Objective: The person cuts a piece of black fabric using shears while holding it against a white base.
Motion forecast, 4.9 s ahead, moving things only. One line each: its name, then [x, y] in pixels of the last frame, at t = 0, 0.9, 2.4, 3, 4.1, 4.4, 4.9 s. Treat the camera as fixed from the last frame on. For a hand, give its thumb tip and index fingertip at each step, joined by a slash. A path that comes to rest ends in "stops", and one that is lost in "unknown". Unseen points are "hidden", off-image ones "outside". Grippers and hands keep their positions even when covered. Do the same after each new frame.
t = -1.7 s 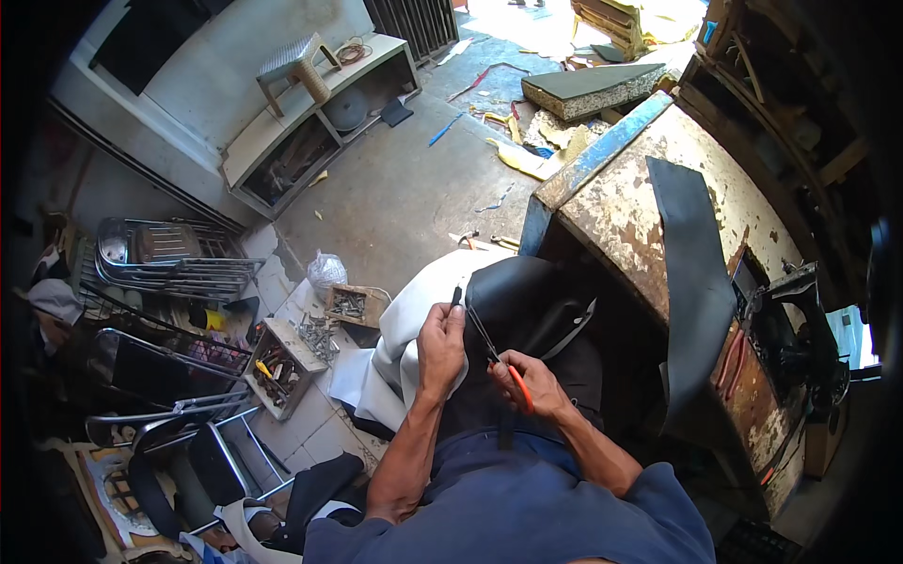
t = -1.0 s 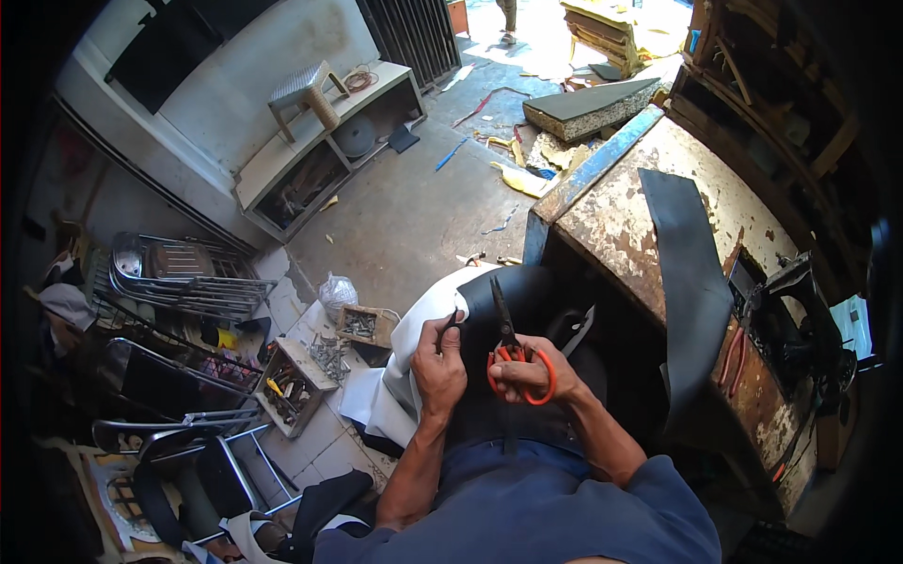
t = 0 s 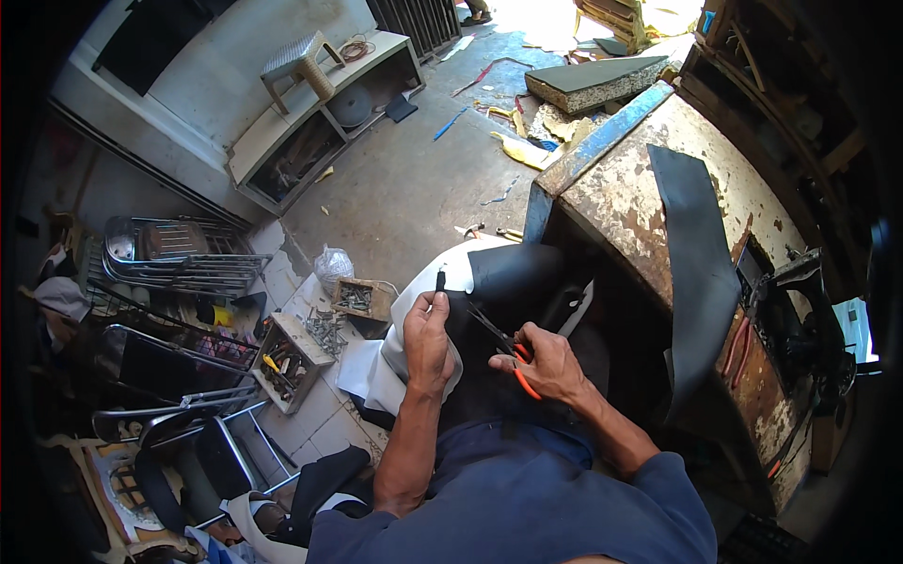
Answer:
orange-handled shears: [511, 350] [509, 308] [541, 371] [557, 340] [541, 369] [544, 365] [556, 319]
black fabric with white backing: [449, 310] [444, 310] [470, 312] stops
left hand: [441, 291]/[449, 292] [468, 311]/[474, 316] [507, 292]/[506, 312] [512, 310]/[518, 316] [501, 287]/[514, 300] [509, 296]/[516, 307] [498, 302]/[506, 310]
right hand: [492, 365]/[524, 346] [488, 325]/[497, 280] [527, 374]/[530, 383] [532, 341]/[551, 341] [533, 372]/[533, 379] [532, 359]/[531, 372] [549, 324]/[568, 308]

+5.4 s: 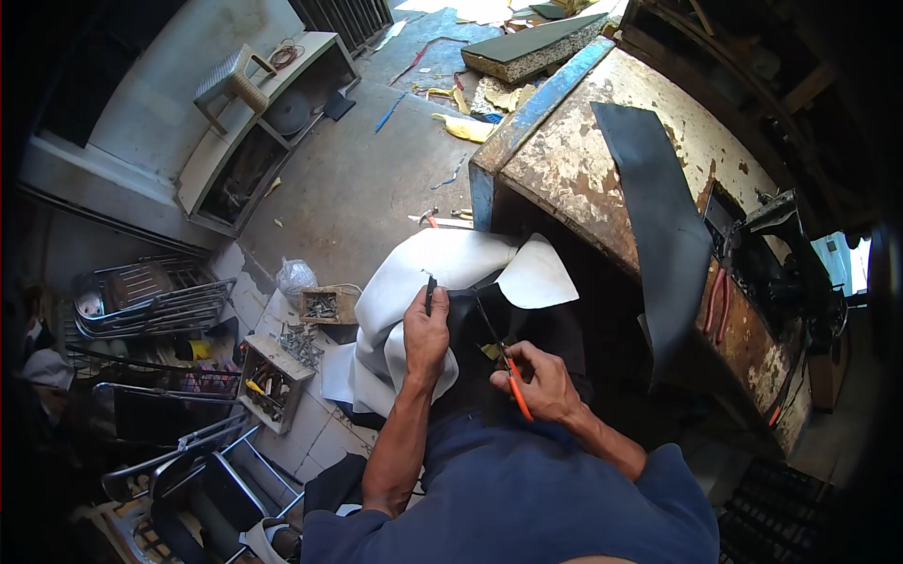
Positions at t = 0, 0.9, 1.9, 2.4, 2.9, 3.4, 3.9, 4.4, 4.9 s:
orange-handled shears: [506, 364] [503, 346] [562, 320] [574, 306] [528, 378] [526, 379] [525, 369] [551, 341] [551, 296]
left hand: [441, 286]/[451, 293] [449, 293]/[458, 307] [445, 331]/[431, 319] [495, 332]/[501, 312] [502, 327]/[496, 313] [503, 325]/[497, 313] [505, 328]/[498, 318] [505, 341]/[500, 330] [478, 314]/[475, 311]
right hand: [489, 379]/[506, 361] [489, 342]/[495, 353] [535, 331]/[552, 327] [544, 316]/[559, 310] [515, 390]/[534, 373] [519, 376]/[516, 399] [522, 361]/[514, 391] [518, 348]/[548, 339] [538, 309]/[558, 300]

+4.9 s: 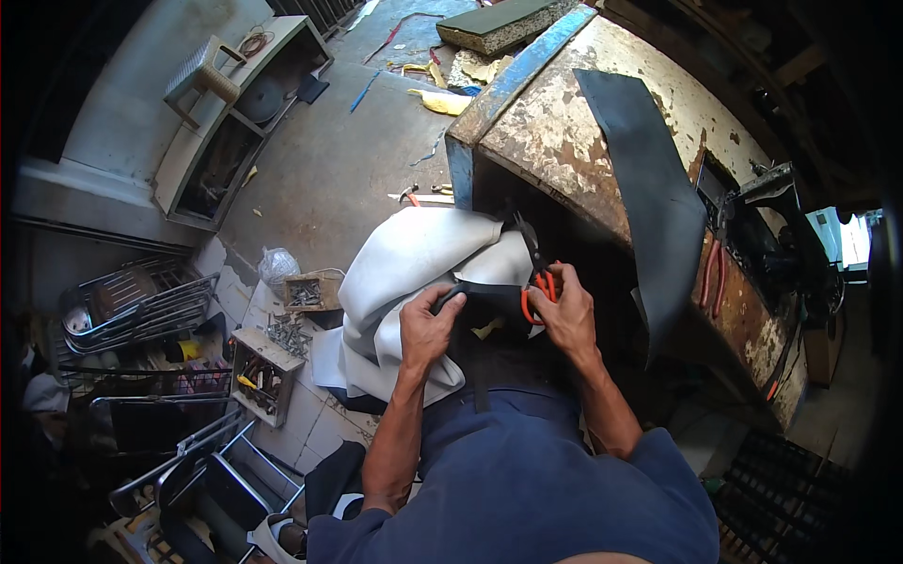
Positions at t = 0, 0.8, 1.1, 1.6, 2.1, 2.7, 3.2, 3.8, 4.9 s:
orange-handled shears: [538, 272] [494, 346] [499, 313] [540, 282] [493, 349] [488, 335] [498, 295] [471, 318] [525, 400]
black fabric with white backing: [426, 292] [413, 290] [413, 293] [415, 291] [415, 289] [412, 292] [414, 295] [415, 298] [433, 318]
left hand: [463, 295]/[460, 291] [458, 289]/[463, 287] [471, 304]/[475, 304] [457, 300]/[458, 297] [441, 292]/[445, 293] [449, 300]/[451, 303] [452, 312]/[454, 314] [427, 340]/[437, 334] [469, 285]/[460, 296]
right hand: [525, 286]/[545, 275] [480, 343]/[484, 353] [486, 317]/[490, 331] [527, 292]/[543, 273] [481, 354]/[485, 352] [473, 334]/[480, 341] [485, 308]/[503, 286] [454, 340]/[473, 307] [529, 406]/[524, 391]

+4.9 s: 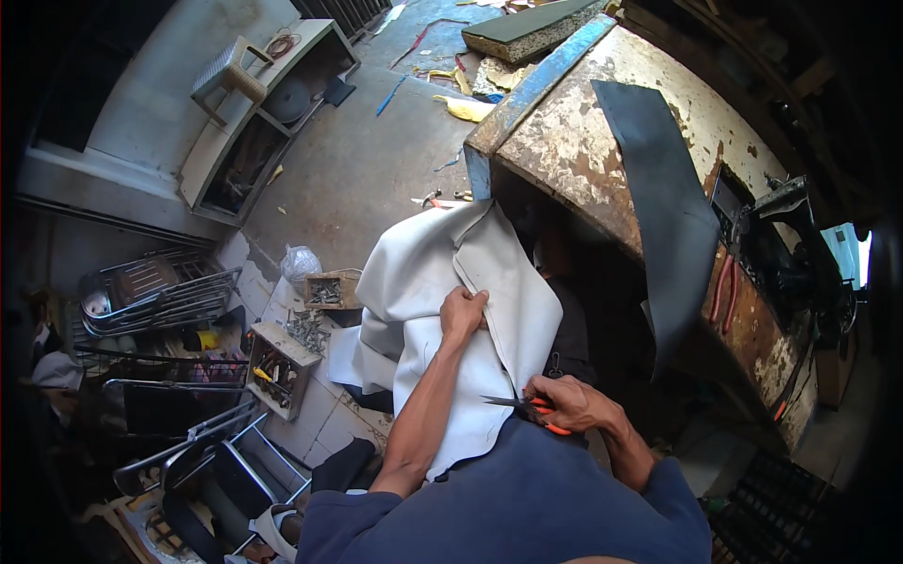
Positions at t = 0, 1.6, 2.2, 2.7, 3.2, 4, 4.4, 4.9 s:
orange-handled shears: [532, 407] [519, 318] [520, 318] [513, 327] [514, 339] [574, 321] [519, 351] [503, 355]
left hand: [485, 292]/[476, 303] [448, 315]/[451, 309] [442, 315]/[453, 312] [443, 328]/[460, 318] [448, 331]/[469, 317] [473, 301]/[473, 298] [491, 296]/[489, 299] [481, 303]/[483, 302]
right hand: [535, 414]/[532, 398] [514, 333]/[537, 302] [512, 338]/[534, 303] [506, 348]/[526, 310] [496, 355]/[519, 334] [562, 330]/[590, 312] [505, 336]/[501, 367] [502, 334]/[486, 377]

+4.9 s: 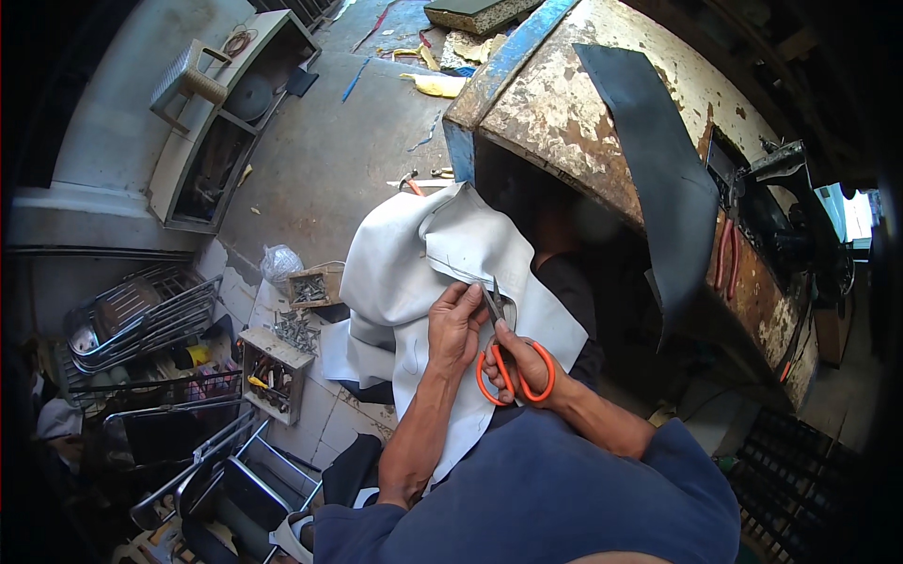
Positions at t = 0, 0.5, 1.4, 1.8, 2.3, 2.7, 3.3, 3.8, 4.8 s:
orange-handled shears: [505, 340] [504, 338] [546, 274] [507, 334] [505, 336] [505, 335] [590, 292] [496, 347] [490, 344]
left hand: [475, 286]/[477, 285] [475, 288]/[480, 284] [492, 301]/[496, 297] [473, 285]/[475, 283] [473, 284]/[474, 284] [475, 285]/[476, 285] [457, 300]/[457, 284] [457, 294]/[451, 275] [458, 293]/[456, 290]
right hand: [502, 317]/[489, 364] [501, 313]/[490, 361] [536, 258]/[526, 302] [504, 316]/[497, 360] [502, 314]/[497, 361] [506, 310]/[498, 360] [611, 273]/[575, 301] [494, 327]/[489, 374] [491, 321]/[484, 370]

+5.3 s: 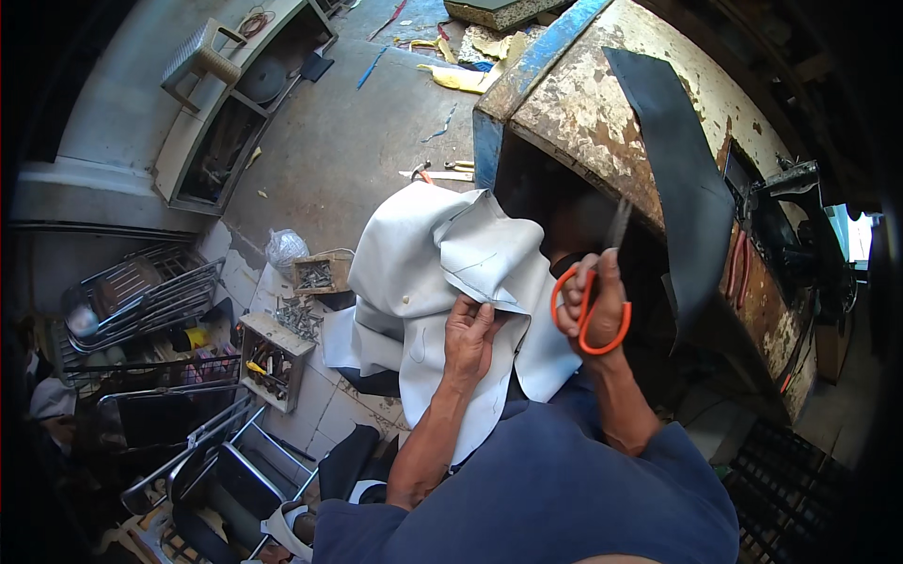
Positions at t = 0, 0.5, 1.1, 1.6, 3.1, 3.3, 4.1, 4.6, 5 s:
orange-handled shears: [602, 275] [674, 160] [674, 157] [674, 157] [674, 157] [674, 157] [663, 161] [617, 310] [594, 300]
black fabric with white backing: [451, 305] [453, 302] [451, 302] [447, 306] [441, 307] [449, 300] [527, 275] [531, 258] [522, 265]
left hand: [488, 298]/[485, 288] [464, 277]/[465, 272] [462, 283]/[468, 274] [407, 265]/[415, 265] [488, 379]/[484, 364] [481, 370]/[481, 360] [592, 230]/[596, 245] [613, 235]/[612, 218] [596, 229]/[602, 229]
right hand: [605, 255]/[580, 292] [681, 173]/[701, 165] [493, 289]/[494, 281] [525, 338]/[524, 338] [516, 383]/[507, 331] [528, 356]/[525, 335] [668, 175]/[682, 163] [604, 325]/[619, 298] [574, 315]/[577, 297]

